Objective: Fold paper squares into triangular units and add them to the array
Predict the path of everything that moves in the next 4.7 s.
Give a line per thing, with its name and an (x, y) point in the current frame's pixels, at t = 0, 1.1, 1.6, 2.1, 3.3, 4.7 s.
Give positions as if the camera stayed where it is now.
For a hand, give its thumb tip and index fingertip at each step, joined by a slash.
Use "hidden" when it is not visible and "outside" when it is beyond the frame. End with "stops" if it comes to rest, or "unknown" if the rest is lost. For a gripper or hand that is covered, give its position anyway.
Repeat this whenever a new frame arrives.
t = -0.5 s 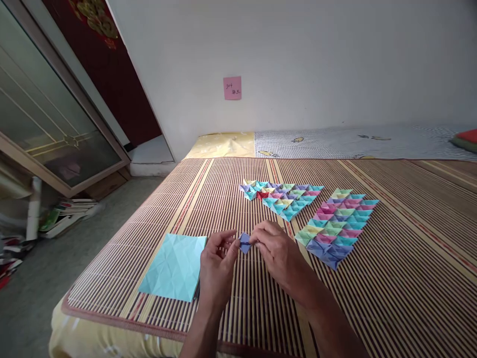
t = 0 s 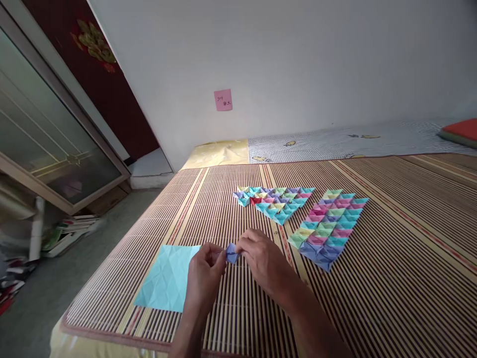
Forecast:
small purple folded paper unit: (232, 253) hidden hidden (230, 191) hidden (234, 194)
right hand: (244, 250)/(236, 257) (267, 233)/(262, 234) (266, 234)/(261, 235) (267, 234)/(263, 238) (264, 235)/(259, 235) (264, 237)/(259, 237)

